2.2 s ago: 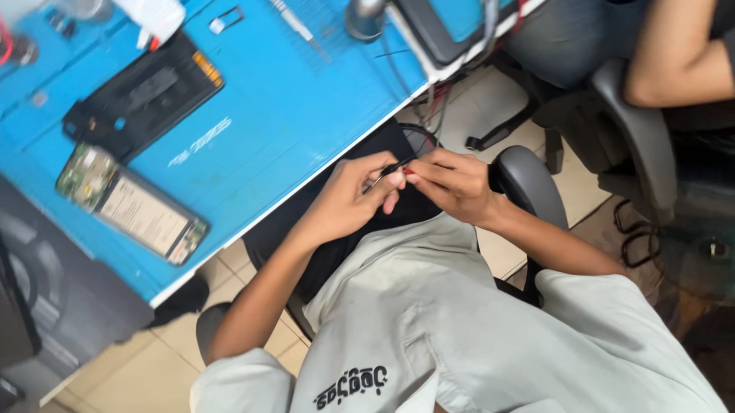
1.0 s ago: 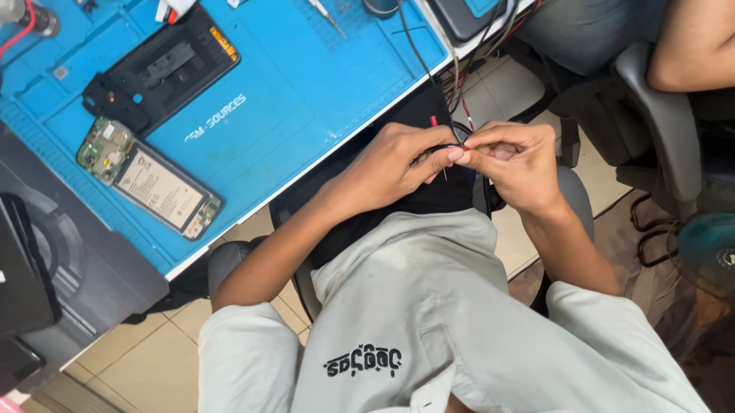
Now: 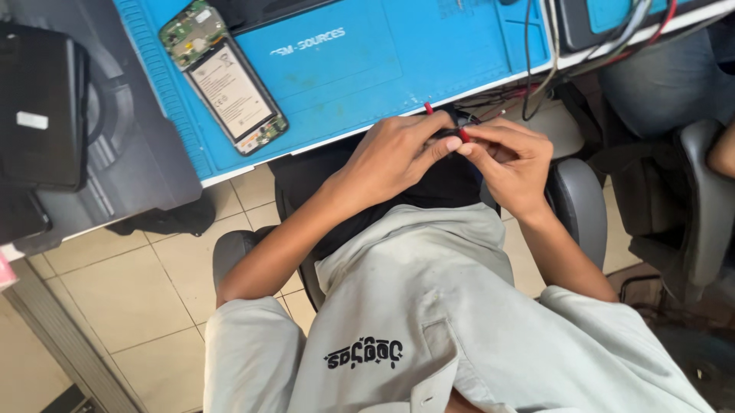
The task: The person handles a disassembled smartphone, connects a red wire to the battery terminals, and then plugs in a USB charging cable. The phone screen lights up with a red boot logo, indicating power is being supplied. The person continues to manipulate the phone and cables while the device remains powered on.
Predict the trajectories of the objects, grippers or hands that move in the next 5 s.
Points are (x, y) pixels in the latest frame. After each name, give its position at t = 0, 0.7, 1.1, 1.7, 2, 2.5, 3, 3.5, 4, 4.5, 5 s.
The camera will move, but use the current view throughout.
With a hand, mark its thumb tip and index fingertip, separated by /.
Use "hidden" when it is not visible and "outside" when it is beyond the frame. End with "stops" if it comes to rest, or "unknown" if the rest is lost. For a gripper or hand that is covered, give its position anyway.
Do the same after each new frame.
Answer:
opened smartphone with exposed battery: (224, 78) (224, 78) (224, 78) (196, 62) (170, 74) (190, 75) (468, 74) (575, 37) (612, 27) outside outside
red and black probe wires: (462, 134) (622, 130) (587, 155) (573, 178) (555, 174) (526, 170) (540, 174) (624, 176) stops
left hand: (458, 142)/(448, 135) (260, 91)/(203, 50) (232, 96)/(105, 71) (204, 81)/(108, 57) (186, 96)/(91, 73) (205, 124)/(143, 54) (430, 84)/(427, 23) (504, 9)/outside (557, 42)/outside (566, 63)/outside (571, 73)/outside
right hand: (461, 145)/(467, 131) (480, 149)/(479, 135) (462, 165)/(462, 154) (453, 185)/(460, 176) (447, 187)/(459, 183) (447, 192)/(460, 190) (446, 197)/(465, 191) (488, 194)/(498, 173) (626, 91)/(645, 72) (573, 77)/(641, 11) (567, 89)/(621, 21)

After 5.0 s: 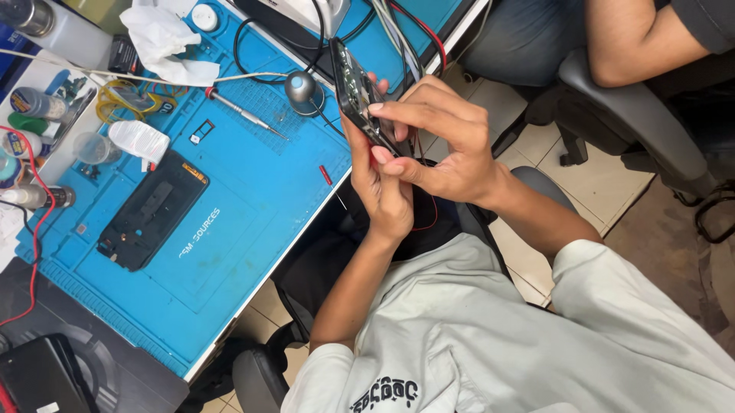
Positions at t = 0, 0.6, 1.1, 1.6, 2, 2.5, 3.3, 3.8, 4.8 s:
opened smartphone with exposed battery: (363, 98) (364, 102) (378, 100) (378, 104) (372, 101) (356, 110) (310, 137) (235, 179) (221, 184)
left hand: (380, 151)/(352, 95) (396, 151)/(355, 97) (404, 154)/(366, 100) (405, 156)/(370, 101) (402, 157)/(363, 107) (387, 159)/(345, 106) (336, 181)/(285, 128) (202, 203)/(211, 141) (212, 176)/(210, 165)
right hand: (380, 168)/(377, 109) (393, 161)/(383, 114) (412, 162)/(396, 112) (417, 164)/(398, 117) (412, 168)/(388, 120) (400, 168)/(375, 121) (338, 189)/(320, 141) (287, 191)/(286, 115) (257, 207)/(241, 169)

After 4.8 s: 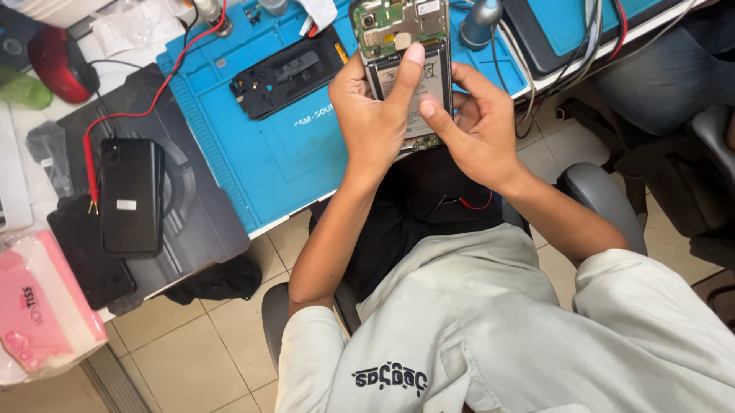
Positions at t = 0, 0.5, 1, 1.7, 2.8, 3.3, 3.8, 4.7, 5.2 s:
opened smartphone with exposed battery: (407, 69) (433, 62) (466, 63) (518, 71) (536, 89) (532, 93) (475, 75) (367, 96) (354, 103)
left hand: (415, 53)/(410, 45) (446, 49)/(440, 40) (483, 49)/(477, 38) (520, 54)/(523, 42) (523, 79)/(526, 74) (515, 84)/(520, 81) (464, 101)/(428, 12) (387, 118)/(322, 48) (395, 137)/(299, 65)
right hand: (423, 108)/(427, 66) (446, 104)/(451, 66) (474, 104)/(482, 64) (512, 114)/(523, 80) (527, 137)/(538, 92) (520, 142)/(532, 98) (494, 79)/(484, 26) (381, 110)/(364, 94) (400, 105)/(376, 94)

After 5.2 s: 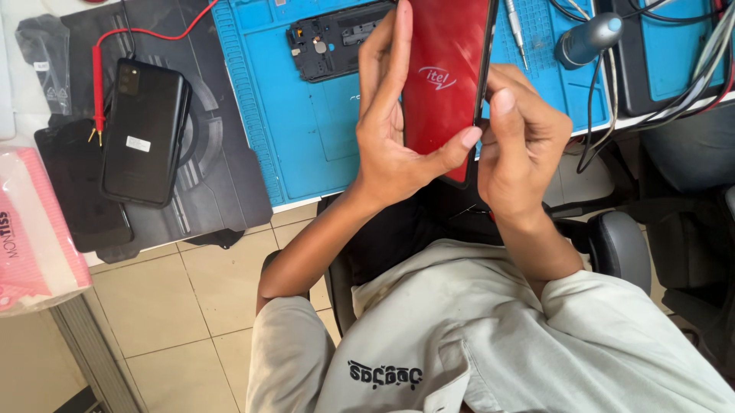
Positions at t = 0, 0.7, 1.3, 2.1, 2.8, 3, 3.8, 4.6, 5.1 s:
opened smartphone with exposed battery: (446, 80) (425, 72) (462, 42) (507, 62) (503, 65) (501, 62) (495, 49) (498, 25) (499, 14)
red and black probe wires: (487, 213) (487, 213) (496, 208) (542, 199) (537, 190) (537, 187) (526, 183) (534, 191) (534, 191)
left hand: (481, 133)/(399, 16) (445, 87)/(347, 19) (433, 45)/outside (476, 67)/(488, 14) (467, 59)/(480, 8) unknown
right hand: (500, 98)/(469, 76) (485, 126)/(488, 100) (513, 219)/(503, 202) (555, 196)/(543, 185) (547, 187)/(539, 169) (545, 184)/(537, 164) (529, 190)/(527, 185) unknown

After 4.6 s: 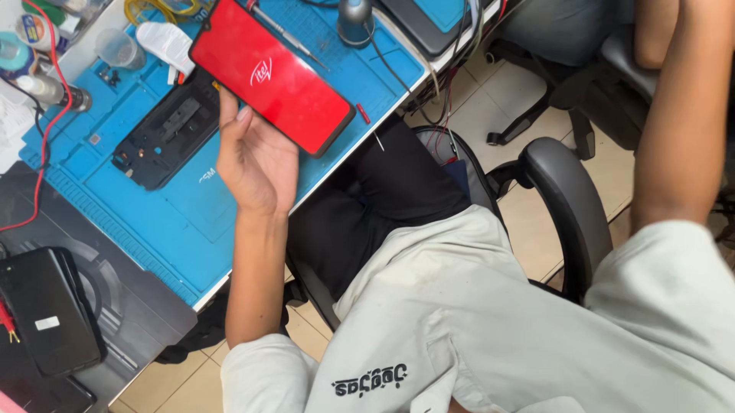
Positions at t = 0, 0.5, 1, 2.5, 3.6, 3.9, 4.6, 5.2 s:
opened smartphone with exposed battery: (272, 78) (267, 69) (274, 91) (284, 123) (361, 176) (277, 142) (272, 58) (263, 78)
pale green USB cable: hidden hidden hidden (466, 112) (462, 59) (352, 142) (442, 166) (436, 158)
left hand: (245, 116)/(234, 53) (236, 106)/(232, 45) (259, 99)/(263, 51) (237, 108)/(329, 76) (328, 171)/(405, 147) (236, 143)/(329, 98) (168, 50)/outside (161, 119)/(344, 28)

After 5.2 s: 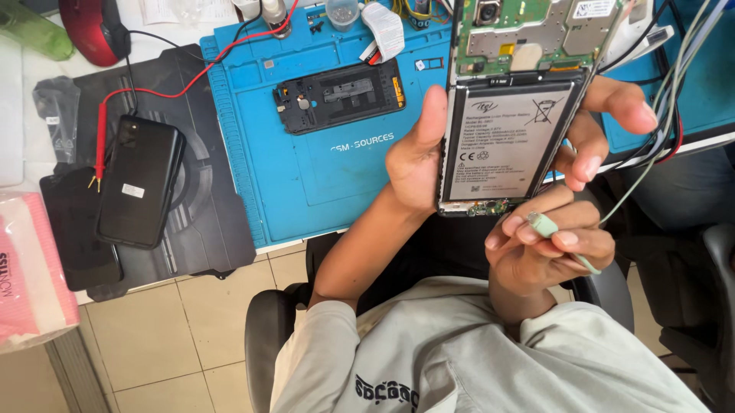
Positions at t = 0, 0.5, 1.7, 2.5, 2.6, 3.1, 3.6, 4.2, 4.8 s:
opened smartphone with exposed battery: (514, 109) (528, 105) (529, 143) (515, 146) (513, 148) (518, 136) (514, 135) (521, 134) (516, 130)
pale green USB cable: (560, 239) (619, 212) (598, 205) (582, 210) (580, 211) (581, 197) (591, 184) (618, 175) (611, 175)
left hand: (420, 90)/(597, 112) (461, 102)/(581, 65) (520, 141)/(519, 127) (519, 142)/(520, 134) (521, 142)/(520, 136) (537, 129)/(527, 122) (517, 130)/(520, 122) (514, 135)/(526, 133) (523, 129)/(529, 124)
right hand: (545, 248)/(559, 231) (589, 226)/(617, 208) (550, 223)/(606, 213) (533, 224)/(591, 217) (531, 226)/(589, 217) (536, 223)/(583, 207) (554, 206)/(591, 188) (584, 194)/(619, 180) (576, 194)/(614, 180)

